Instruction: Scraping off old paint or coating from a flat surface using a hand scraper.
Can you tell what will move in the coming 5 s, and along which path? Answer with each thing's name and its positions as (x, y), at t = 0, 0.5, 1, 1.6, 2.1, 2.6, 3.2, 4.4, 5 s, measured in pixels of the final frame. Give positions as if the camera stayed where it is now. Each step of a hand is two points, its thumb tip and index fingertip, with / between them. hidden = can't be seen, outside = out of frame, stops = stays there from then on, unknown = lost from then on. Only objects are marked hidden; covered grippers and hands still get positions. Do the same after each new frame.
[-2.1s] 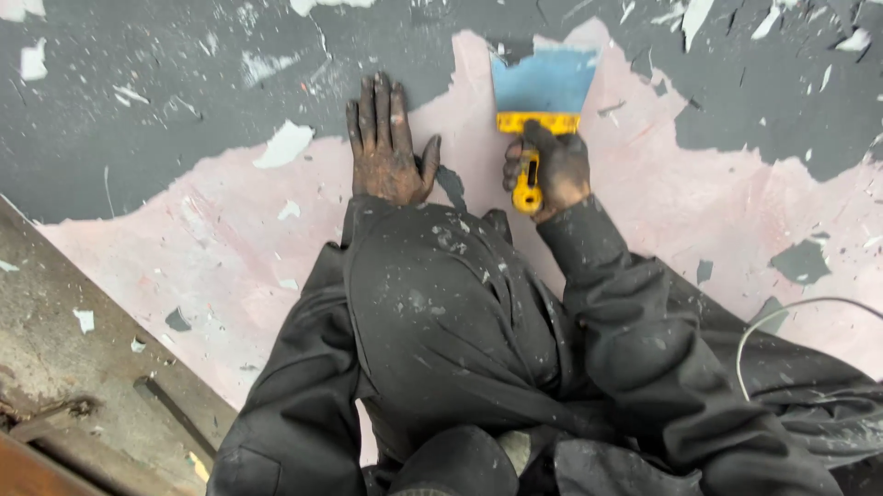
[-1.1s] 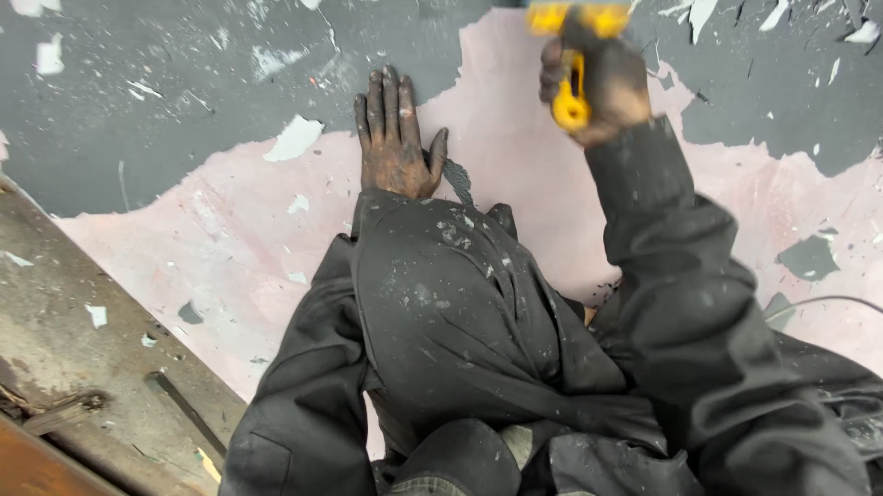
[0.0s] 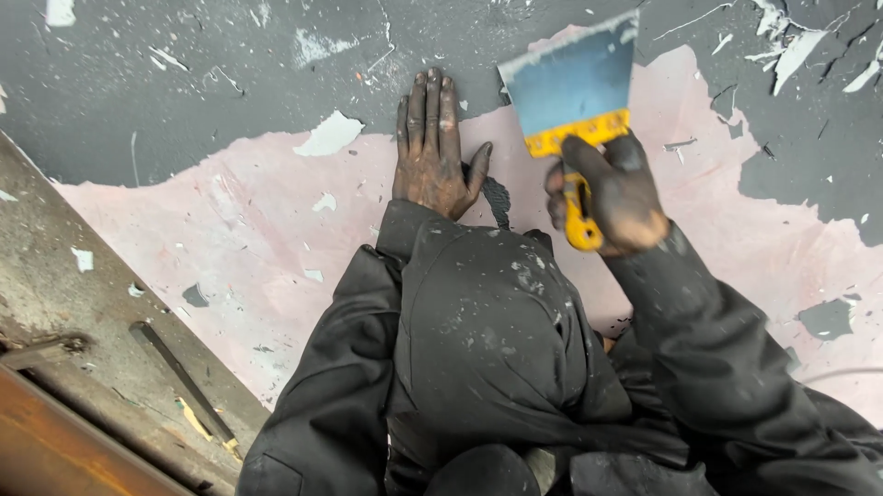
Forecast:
yellow-handled paint scraper: (578, 134) (587, 161) (578, 200) (542, 90) (578, 123) (587, 181) (576, 169) (581, 158) (604, 175)
left hand: (487, 143)/(445, 84) (489, 141)/(439, 80) (450, 126)/(417, 77) (460, 129)/(432, 75) (468, 128)/(433, 75) stops
right hand: (571, 140)/(566, 141) (584, 170)/(571, 161) (572, 202)/(563, 204) (530, 93)/(528, 95) (568, 139)/(564, 142) (574, 183)/(569, 182) (564, 180)/(557, 178) (576, 172)/(570, 169) (595, 178)/(589, 181)

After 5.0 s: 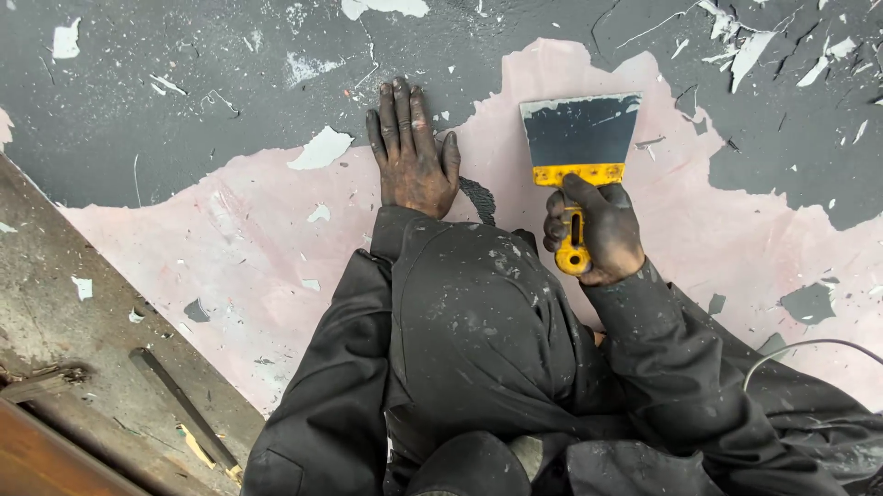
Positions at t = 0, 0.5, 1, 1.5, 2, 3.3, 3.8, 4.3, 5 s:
yellow-handled paint scraper: (578, 174) (567, 146) (594, 182) (612, 141) (624, 33) (654, 158) (725, 38) (600, 165) (589, 106)
right hand: (570, 177)/(565, 180) (563, 147)/(558, 146) (588, 181)/(583, 182) (610, 143)/(603, 139) (632, 26)/(618, 36) (652, 158)/(636, 167) (736, 59)/(709, 64) (598, 169)/(590, 169) (604, 113)/(590, 115)

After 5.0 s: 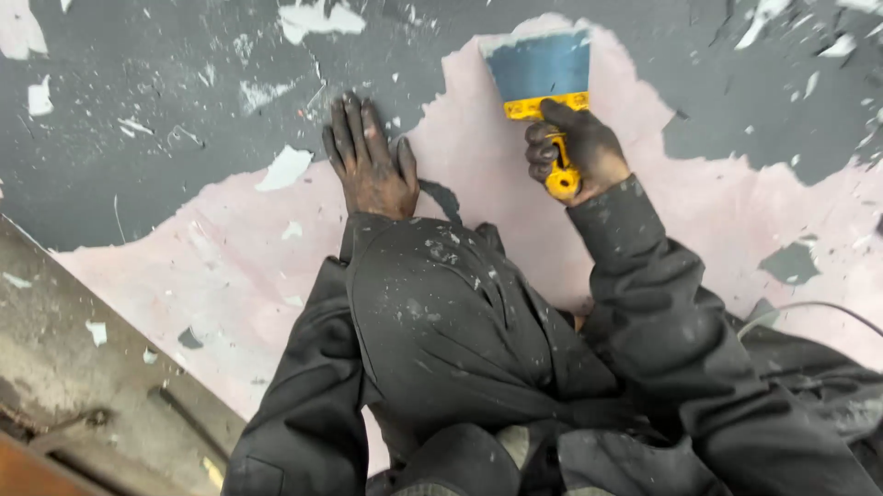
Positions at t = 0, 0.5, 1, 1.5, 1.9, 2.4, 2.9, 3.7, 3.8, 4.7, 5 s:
yellow-handled paint scraper: (546, 106) outside (583, 187) (545, 107) (558, 113) (571, 107) (508, 115) (615, 207) (644, 217) (721, 127) (388, 269)
large white paint flake: (286, 168) (286, 168) (286, 168) (286, 168) (286, 168) (286, 168) (286, 168) (286, 168) (288, 177) (178, 337) (178, 337)
left hand: (408, 140)/(370, 103) (405, 139)/(368, 99) (411, 144)/(375, 106) (411, 147)/(373, 109) (412, 145)/(375, 106) (411, 141)/(374, 104) (416, 139)/(377, 101) (461, 158)/(436, 106) (418, 164)/(391, 116) (264, 159)/(263, 155) (256, 170)/(230, 164)
right hand: (560, 110)/(549, 115) outside/(556, 4) (585, 191)/(575, 194) (549, 118)/(536, 122) (563, 110)/(555, 117) (577, 110)/(566, 114) (505, 131)/(505, 129) (609, 219)/(600, 206) (629, 226)/(625, 229) (761, 167)/(721, 195) (382, 282)/(379, 285)

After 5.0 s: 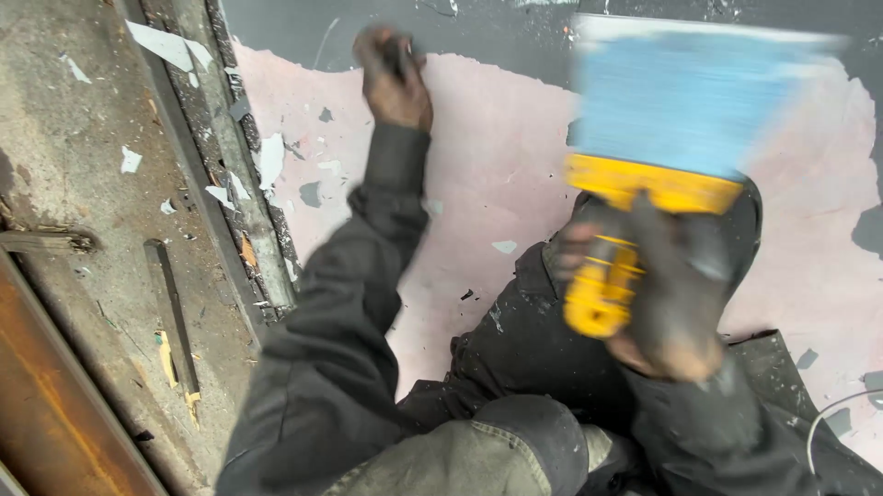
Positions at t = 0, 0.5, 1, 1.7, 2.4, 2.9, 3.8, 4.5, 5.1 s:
yellow-handled paint scraper: (651, 186) (471, 137) (481, 138) (518, 109) (699, 185) (746, 211) (598, 222) (602, 245) (624, 240)
left hand: (419, 50)/(403, 28) (443, 91)/(459, 113) (463, 82)/(465, 103) (512, 37)/(490, 77) (451, 347)/(445, 319) (440, 314)/(436, 290) (308, 311)/(305, 281) (104, 273)/(148, 240) (616, 200)/(580, 200)
right hand: (641, 195)/(613, 199) (465, 136)/(449, 144) (468, 130)/(455, 145) (509, 95)/(495, 113) (674, 228)/(655, 215) (733, 244)/(700, 238) (591, 232)/(585, 236) (597, 254)/(592, 249) (626, 254)/(608, 246)

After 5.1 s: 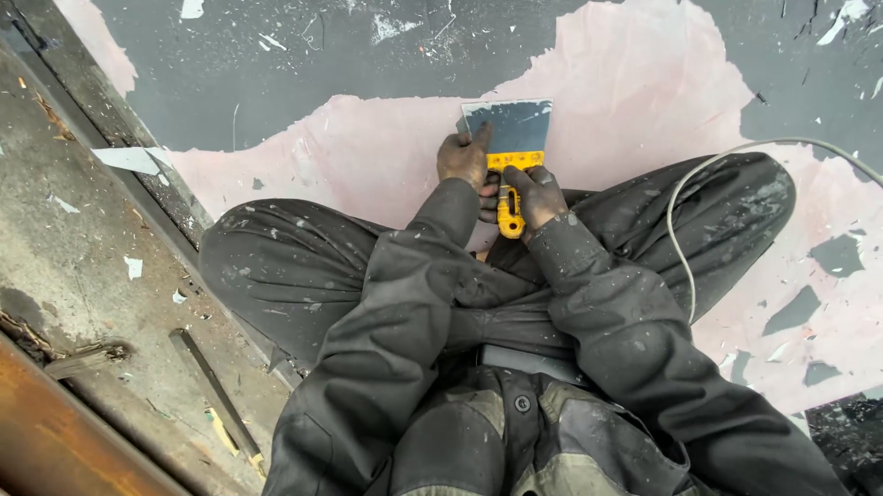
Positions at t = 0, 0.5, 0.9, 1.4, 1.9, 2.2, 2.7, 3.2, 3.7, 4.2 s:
yellow-handled paint scraper: (512, 160) (509, 150) (515, 145) (509, 133) (586, 31) (492, 133) (551, 138) (538, 146) (611, 112) (591, 117)
left hand: (490, 127)/(471, 142) (480, 111)/(479, 122) (484, 109)/(481, 117) (475, 93)/(469, 113) (412, 26)/(426, 81) (291, 176)/(254, 160) (255, 233)/(271, 245) (186, 250)/(204, 238) (501, 148)/(485, 98) (563, 132)/(573, 84)
right hand: (511, 170)/(498, 170) (503, 155)/(495, 159) (504, 148)/(498, 159) (503, 127)/(499, 141) (570, 38)/(559, 51) (498, 138)/(511, 118) (564, 141)/(575, 130) (546, 160)/(551, 148) (607, 121)/(591, 124) (586, 127)/(574, 135)

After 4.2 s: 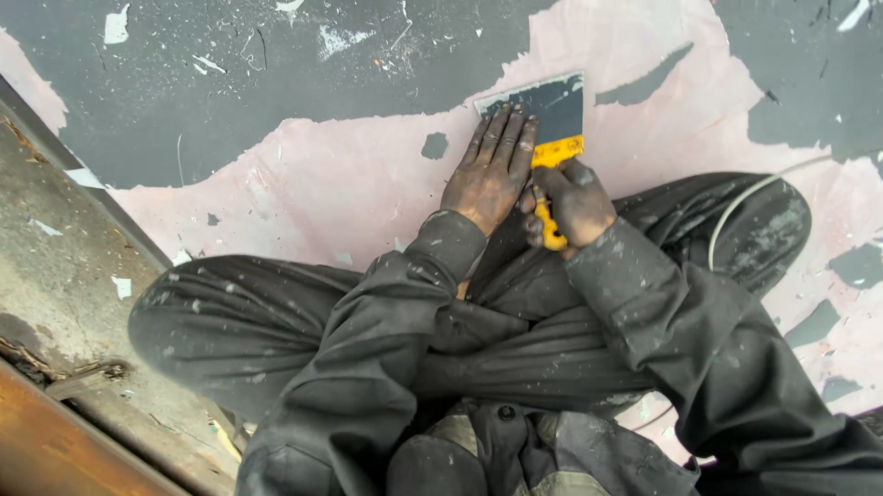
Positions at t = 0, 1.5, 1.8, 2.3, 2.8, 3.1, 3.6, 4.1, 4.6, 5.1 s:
yellow-handled paint scraper: (549, 153) (470, 187) (465, 197) (465, 152) (462, 129) (429, 176) (431, 186) (403, 211) (402, 156) (409, 207)
left hand: (520, 165)/(528, 112) (453, 179)/(451, 139) (454, 190)/(454, 145) (457, 148)/(454, 104) (446, 123)/(437, 59) (369, 148)/(373, 154) (407, 211)/(408, 153) (384, 210)/(393, 166) (385, 155)/(387, 112) (398, 226)/(370, 154)
right hand: (541, 171)/(529, 177) (469, 165)/(499, 141) (468, 173)/(511, 162) (466, 123)/(496, 107) (462, 95)/(485, 77) (433, 148)/(464, 130) (428, 155)/(453, 137) (408, 190)/(443, 173) (395, 128)/(415, 107) (420, 175)/(427, 156)

